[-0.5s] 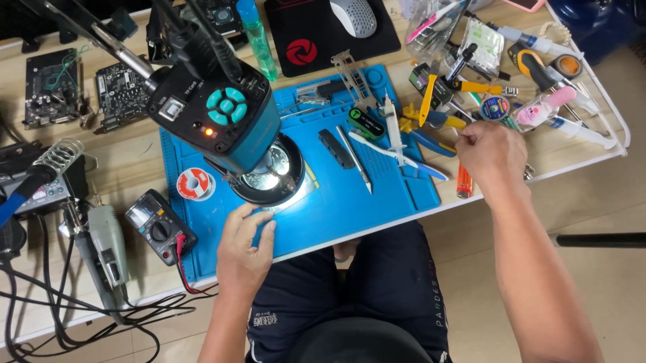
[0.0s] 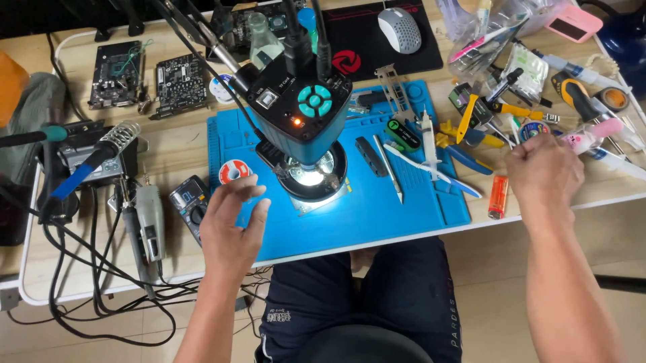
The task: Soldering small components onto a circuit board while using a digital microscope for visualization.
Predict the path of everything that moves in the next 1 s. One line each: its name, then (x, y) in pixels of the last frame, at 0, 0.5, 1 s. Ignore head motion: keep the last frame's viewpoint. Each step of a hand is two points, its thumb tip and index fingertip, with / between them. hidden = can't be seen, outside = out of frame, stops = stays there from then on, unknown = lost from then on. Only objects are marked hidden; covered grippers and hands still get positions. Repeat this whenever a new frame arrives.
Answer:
white cotton swab: (515, 131) (516, 144) (456, 183)
left hand: (264, 203)/(260, 189) (280, 213)/(281, 205) (250, 195)/(252, 186)
right hand: (516, 154)/(515, 158) (514, 162)/(516, 164) (447, 196)/(439, 196)

